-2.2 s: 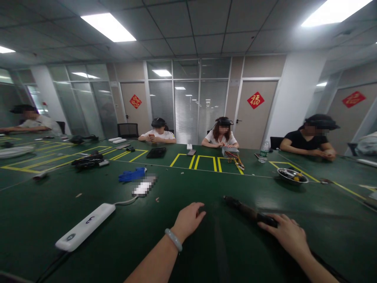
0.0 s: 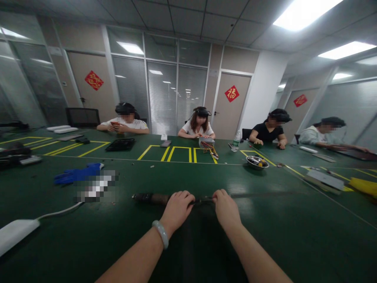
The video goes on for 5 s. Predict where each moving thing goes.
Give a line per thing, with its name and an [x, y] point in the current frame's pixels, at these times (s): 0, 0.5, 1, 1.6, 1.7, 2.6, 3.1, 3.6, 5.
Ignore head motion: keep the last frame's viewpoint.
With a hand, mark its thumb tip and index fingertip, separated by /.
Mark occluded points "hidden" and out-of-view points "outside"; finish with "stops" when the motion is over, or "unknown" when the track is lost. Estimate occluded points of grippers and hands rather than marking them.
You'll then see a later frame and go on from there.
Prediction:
black corded electric screwdriver: [165, 200] [164, 199] [164, 200] [165, 199] [164, 199] [178, 200] [276, 205] stops
left hand: [192, 204]/[195, 203] [193, 205]/[195, 203] [193, 205]/[194, 203] [193, 204]/[194, 203] [193, 204]/[194, 202] [189, 205]/[197, 195] [189, 206]/[197, 195] [194, 211]/[197, 195] [188, 214]/[194, 200]
right hand: [216, 198]/[214, 199] [203, 201]/[202, 201] [203, 203]/[201, 204] [202, 202]/[200, 204] [202, 202]/[200, 204] [214, 200]/[211, 201] unknown

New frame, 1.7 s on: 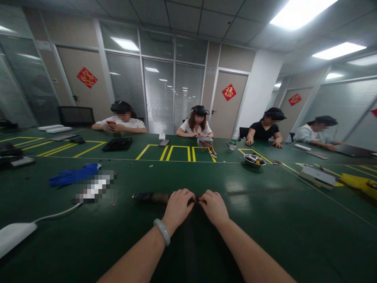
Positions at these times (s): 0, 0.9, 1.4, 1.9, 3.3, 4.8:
black corded electric screwdriver: [165, 198] [178, 199] [274, 201] [274, 201] [274, 201] hidden
left hand: [194, 202]/[195, 201] [190, 203]/[198, 193] [190, 204]/[197, 194] [195, 209]/[197, 194] [188, 212]/[195, 199] [193, 203]/[191, 193]
right hand: [202, 201]/[200, 202] [214, 198]/[211, 199] unknown

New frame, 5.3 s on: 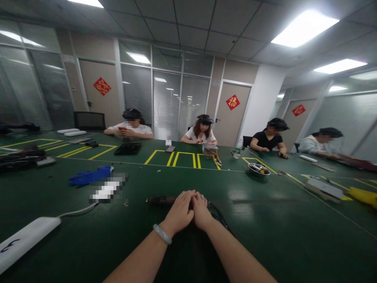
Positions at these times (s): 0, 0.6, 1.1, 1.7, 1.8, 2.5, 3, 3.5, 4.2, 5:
black corded electric screwdriver: [176, 202] [175, 202] [178, 205] [179, 204] [178, 203] [177, 205] [177, 204] [177, 204] [244, 208] [284, 213]
left hand: [190, 211]/[199, 196] [197, 210]/[200, 200] [201, 215]/[203, 209] [204, 213]/[204, 210] [204, 213]/[204, 211] [204, 213]/[204, 211] [204, 212]/[203, 211] [202, 212]/[204, 211] [197, 204]/[201, 200] [199, 217]/[202, 204]
right hand: [193, 208]/[190, 195] [222, 215]/[220, 215] [218, 211]/[210, 202] [216, 210]/[215, 210] [215, 207]/[213, 207] [211, 211]/[209, 211] [209, 210]/[207, 209] [206, 210]/[202, 209] [274, 216]/[267, 213] [205, 215]/[206, 198]

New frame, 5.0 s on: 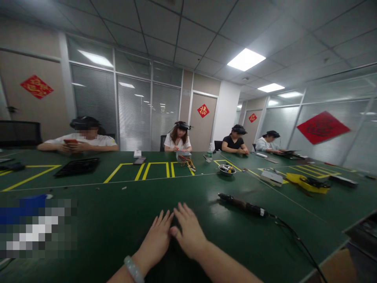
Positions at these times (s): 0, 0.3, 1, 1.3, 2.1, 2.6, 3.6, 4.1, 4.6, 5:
black corded electric screwdriver: [243, 205] [243, 205] [243, 205] [243, 204] [154, 217] [146, 218] [144, 220] stops
left hand: [172, 230]/[175, 215] [171, 233]/[175, 218] [176, 230]/[174, 216] [177, 229]/[176, 212] [178, 220]/[178, 202] [174, 220]/[176, 207] [170, 221]/[176, 215] [171, 226]/[174, 223] [173, 225]/[175, 222] [174, 224]/[175, 222]
right hand: [177, 225]/[177, 207] [168, 232]/[166, 216] [246, 206]/[259, 197] [256, 214]/[259, 203] [175, 219]/[174, 207] [195, 224]/[197, 213] [190, 214]/[191, 216] [191, 219]/[192, 219] [184, 217]/[185, 218] [181, 220]/[182, 221]

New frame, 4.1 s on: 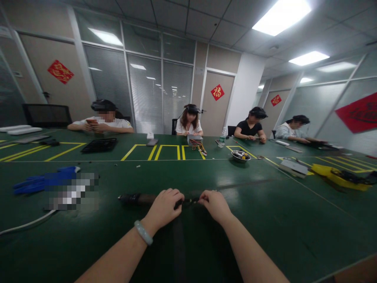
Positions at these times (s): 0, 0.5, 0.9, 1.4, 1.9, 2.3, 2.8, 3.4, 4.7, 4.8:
black corded electric screwdriver: [153, 200] [152, 198] [152, 199] [152, 200] [152, 200] [179, 198] [259, 196] stops
left hand: [180, 205]/[183, 203] [182, 204]/[184, 202] [183, 204]/[184, 202] [183, 203]/[184, 203] [183, 204]/[187, 198] [182, 200]/[188, 188] [187, 208]/[191, 194] [186, 212]/[192, 199] unknown
right hand: [200, 201]/[201, 201] [193, 198]/[194, 199] [190, 201]/[191, 202] [189, 199]/[188, 197] [189, 200]/[188, 202] [212, 196]/[210, 195] [295, 211]/[289, 208] [200, 201]/[202, 184] [266, 201]/[276, 191] [266, 203]/[272, 194]

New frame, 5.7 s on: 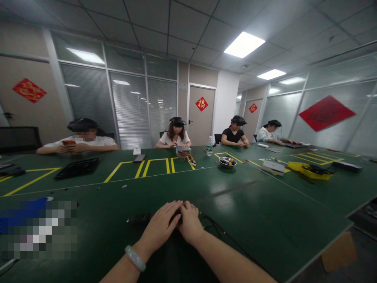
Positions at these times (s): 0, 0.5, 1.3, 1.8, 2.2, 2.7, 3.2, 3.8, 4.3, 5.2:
black corded electric screwdriver: [160, 217] [159, 218] [148, 220] [147, 220] stops
left hand: [179, 217]/[183, 203] [181, 221]/[184, 206] [168, 223]/[173, 209] [172, 227]/[177, 208] [177, 219]/[183, 214] [179, 218]/[180, 217] stops
right hand: [179, 220]/[178, 207] [201, 215]/[201, 208] [199, 224]/[201, 219] [201, 216]/[197, 217] [193, 208]/[191, 209] [189, 216]/[188, 216] [187, 216]/[186, 217] stops

